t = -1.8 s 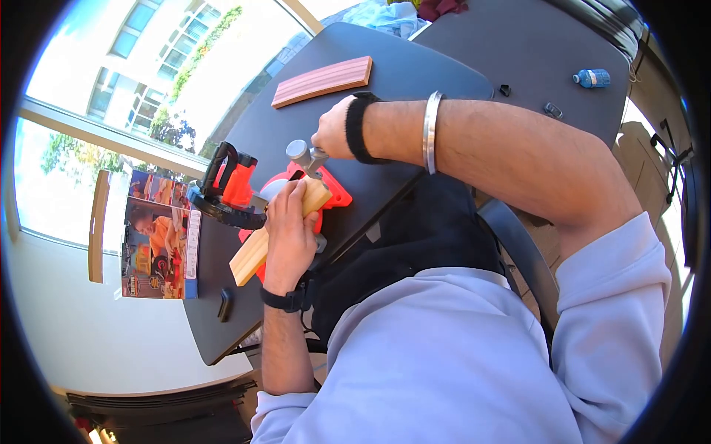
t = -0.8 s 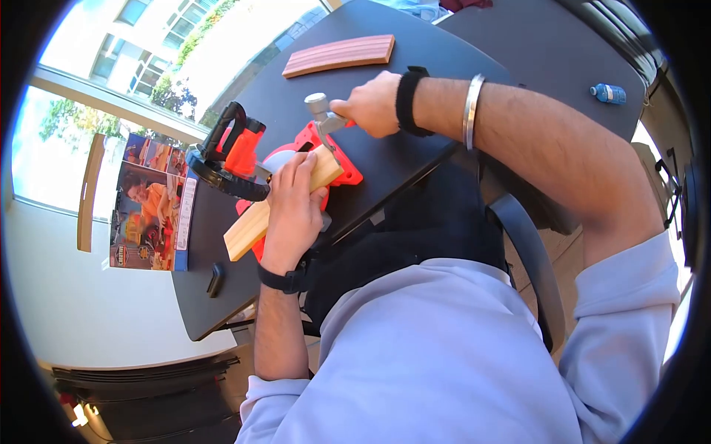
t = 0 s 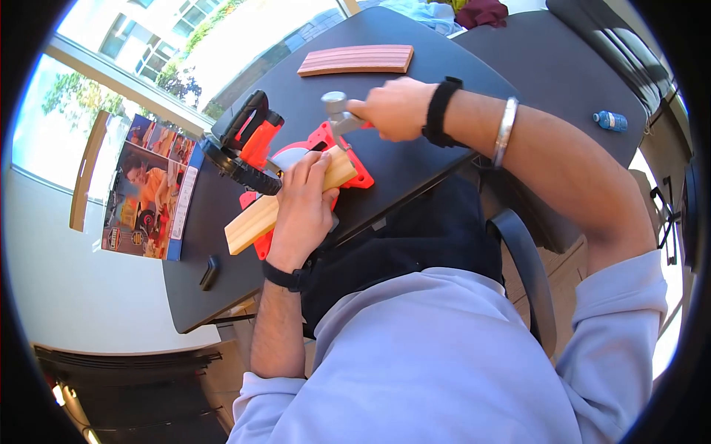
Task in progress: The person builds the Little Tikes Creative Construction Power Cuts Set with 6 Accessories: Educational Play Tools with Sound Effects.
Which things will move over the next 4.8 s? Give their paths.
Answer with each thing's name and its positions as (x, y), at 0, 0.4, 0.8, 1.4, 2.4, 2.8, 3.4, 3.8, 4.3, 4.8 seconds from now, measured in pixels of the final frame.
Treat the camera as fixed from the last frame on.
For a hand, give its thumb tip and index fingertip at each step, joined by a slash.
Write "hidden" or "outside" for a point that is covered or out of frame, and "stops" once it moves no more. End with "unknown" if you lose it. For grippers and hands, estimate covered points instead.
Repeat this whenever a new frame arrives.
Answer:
toy hammer with red and black handle: (358, 118) (354, 125) (334, 130) (359, 120) (348, 121) (393, 110) (413, 133) (380, 126) (384, 147) (380, 147)
gray toy nail: hidden hidden (349, 146) (349, 146) (352, 146) (402, 129) (378, 161) stops
right hand: (381, 127)/(361, 109) (377, 117)/(362, 110) (356, 111)/(345, 108) (385, 127)/(368, 109) (369, 111)/(355, 106) (408, 98)/(400, 94) (424, 150)/(413, 118) (395, 149)/(389, 121) (376, 167)/(390, 143) (391, 166)/(384, 150)

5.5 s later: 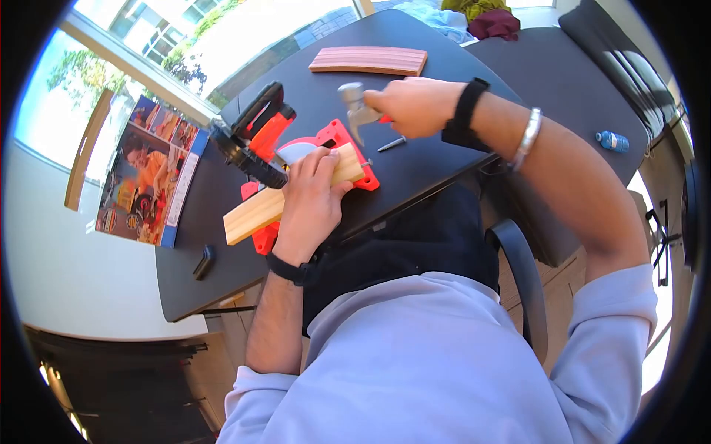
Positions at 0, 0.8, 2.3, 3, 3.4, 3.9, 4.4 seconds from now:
toy hammer with red and black handle: (378, 113) (397, 140) (423, 123) (433, 108) (440, 110) stops
gray toy nail: (391, 144) (391, 144) (391, 144) (391, 144) (391, 144) (391, 144) (385, 172)
gray toy nail: (366, 162) (365, 160) (386, 158) stops
left hand: (342, 181)/(335, 152) (347, 179)/(334, 150) (347, 178)/(333, 151) (297, 236)/(291, 216) (236, 265)/(220, 246) (341, 296)/(341, 277) (314, 253)/(307, 234)
right hand: (397, 120)/(379, 104) (396, 155)/(381, 131) (427, 127)/(414, 110) (439, 118)/(432, 98) (437, 115)/(445, 106) (391, 277)/(412, 270) (398, 179)/(414, 160)

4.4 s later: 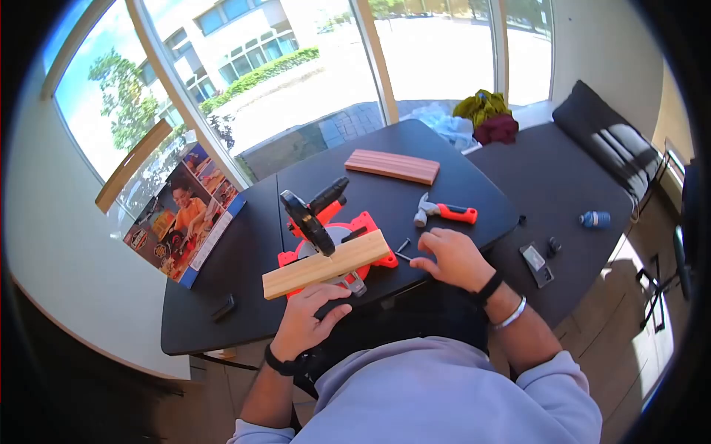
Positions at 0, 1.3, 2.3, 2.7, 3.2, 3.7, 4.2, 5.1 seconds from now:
toy hammer with red and black handle: (446, 211) (446, 211) (431, 234) (424, 235) (434, 224) (419, 236) (439, 214) (428, 221)
gray toy nail: (403, 256) (386, 229) (389, 230) (389, 230) (389, 230) hidden hidden hidden
left hand: (350, 307)/(347, 292) (360, 257)/(364, 239) stops
right hand: (414, 261)/(427, 248) (401, 227)/(405, 220) (430, 235)/(429, 229) (425, 237)/(420, 230) (439, 221)/(434, 221) (423, 237)/(416, 234) (435, 225)/(436, 220) (445, 217)/(448, 205)

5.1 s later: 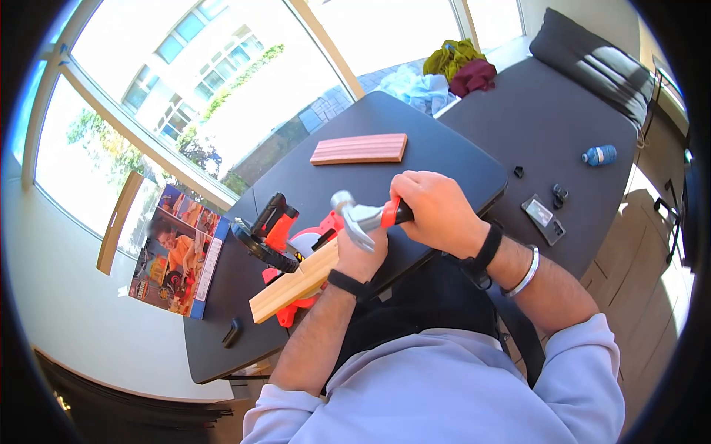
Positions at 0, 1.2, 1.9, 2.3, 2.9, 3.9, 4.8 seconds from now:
toy hammer with red and black handle: (384, 215) (380, 210) (365, 214) (418, 215) (416, 214) (396, 194) (402, 202)
left hand: (380, 225)/(380, 220) (338, 266)/(335, 241) (339, 266)/(338, 243) (340, 261)/(336, 240) (342, 261)/(339, 243) (363, 261)/(339, 232) (308, 355)/(298, 326)
right hand: (404, 205)/(403, 192) (379, 235)/(385, 227) (362, 238)/(373, 230) (417, 212)/(420, 211) (419, 209)/(411, 217) (421, 205)/(398, 180) (416, 214)/(411, 191)

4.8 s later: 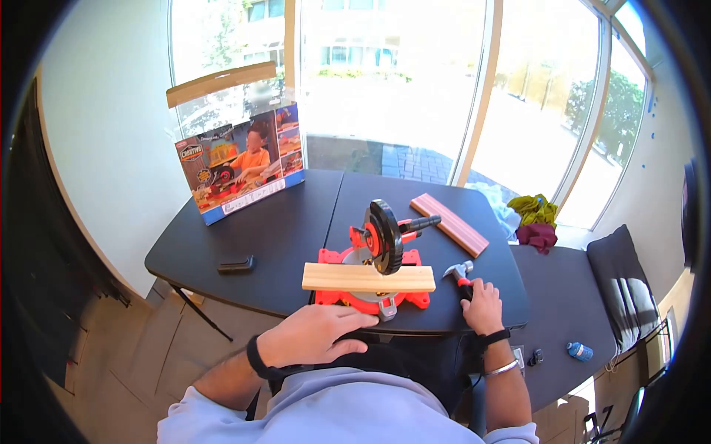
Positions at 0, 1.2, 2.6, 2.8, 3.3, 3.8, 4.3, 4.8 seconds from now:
small black rectangular device: (235, 264) (235, 264) (235, 264) (235, 264) (235, 264) (245, 261) (253, 268) (254, 268)
left hand: (365, 346)/(372, 318) (368, 362)/(371, 354) (368, 362)/(371, 354) (368, 362)/(371, 354) (369, 365)/(374, 357) (248, 268)/(248, 246) (260, 280)/(247, 252) (271, 281)/(257, 258)
right hand: (465, 299)/(476, 283) (393, 361)/(402, 359) (395, 361)/(402, 360) (394, 367)/(403, 365) (396, 375)/(401, 371) (393, 372)/(402, 367) (388, 368)/(402, 365) (388, 366)/(402, 366)

